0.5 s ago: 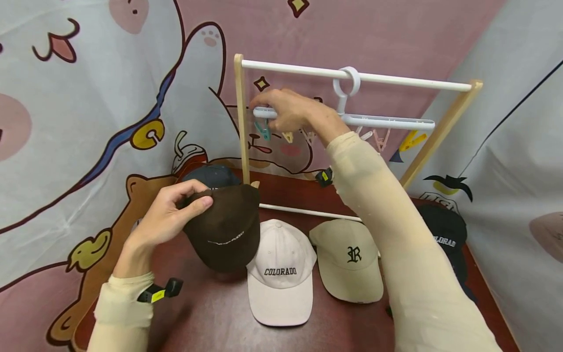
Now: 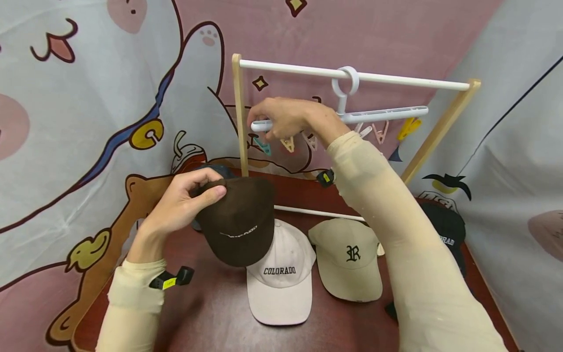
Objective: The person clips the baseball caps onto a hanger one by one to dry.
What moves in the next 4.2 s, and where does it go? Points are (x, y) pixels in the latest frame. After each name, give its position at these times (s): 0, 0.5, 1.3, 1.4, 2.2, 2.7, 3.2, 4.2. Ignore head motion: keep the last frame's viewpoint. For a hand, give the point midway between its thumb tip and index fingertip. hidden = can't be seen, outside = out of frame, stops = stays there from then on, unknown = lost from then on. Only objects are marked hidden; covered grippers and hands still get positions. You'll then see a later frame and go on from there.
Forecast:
brown Colorado baseball cap: (238, 221) (244, 217) (245, 210) (245, 208) (232, 202) (237, 199) stops
left hand: (229, 193) (238, 187) (246, 180) (246, 178) (232, 170) (235, 167) (236, 166) (241, 162)
right hand: (265, 135) (264, 144) (261, 148) (262, 147) (251, 139) (254, 142) stops

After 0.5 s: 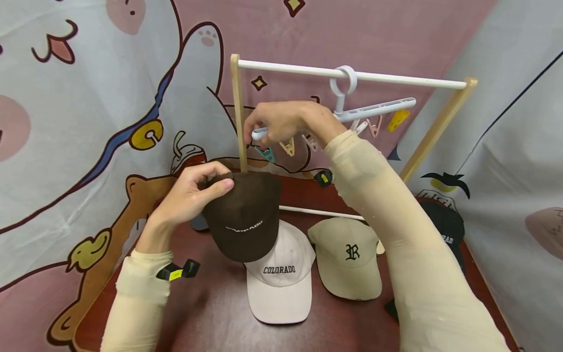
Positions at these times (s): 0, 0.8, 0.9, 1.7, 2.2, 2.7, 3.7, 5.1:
brown Colorado baseball cap: (244, 216) (244, 209) (244, 207) (231, 201) (236, 198) (236, 198) (239, 196) (240, 195)
left hand: (237, 186) (245, 179) (245, 177) (232, 169) (234, 166) (235, 165) (240, 162) (244, 159)
right hand: (263, 144) (260, 147) (261, 146) (250, 138) (253, 141) stops

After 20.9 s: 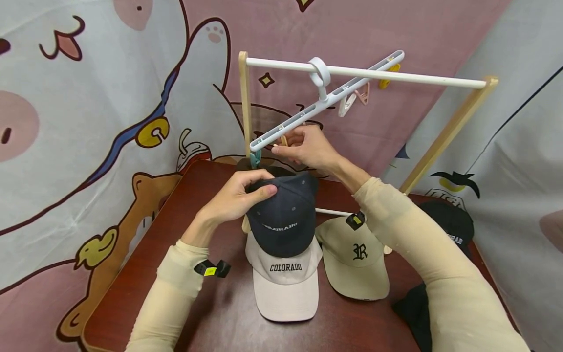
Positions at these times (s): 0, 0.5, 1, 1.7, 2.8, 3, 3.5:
gray-blue Colorado baseball cap: (283, 215) (283, 213) (280, 215) (273, 215) (272, 213) (270, 211) (266, 209)
white hanger with colored clips: (325, 102) (318, 103) (309, 106) (305, 107) stops
left hand: (285, 191) (283, 189) (286, 187) (278, 180) (270, 177) (267, 174) (261, 169)
right hand: (280, 147) (280, 151) (272, 153) (267, 149) stops

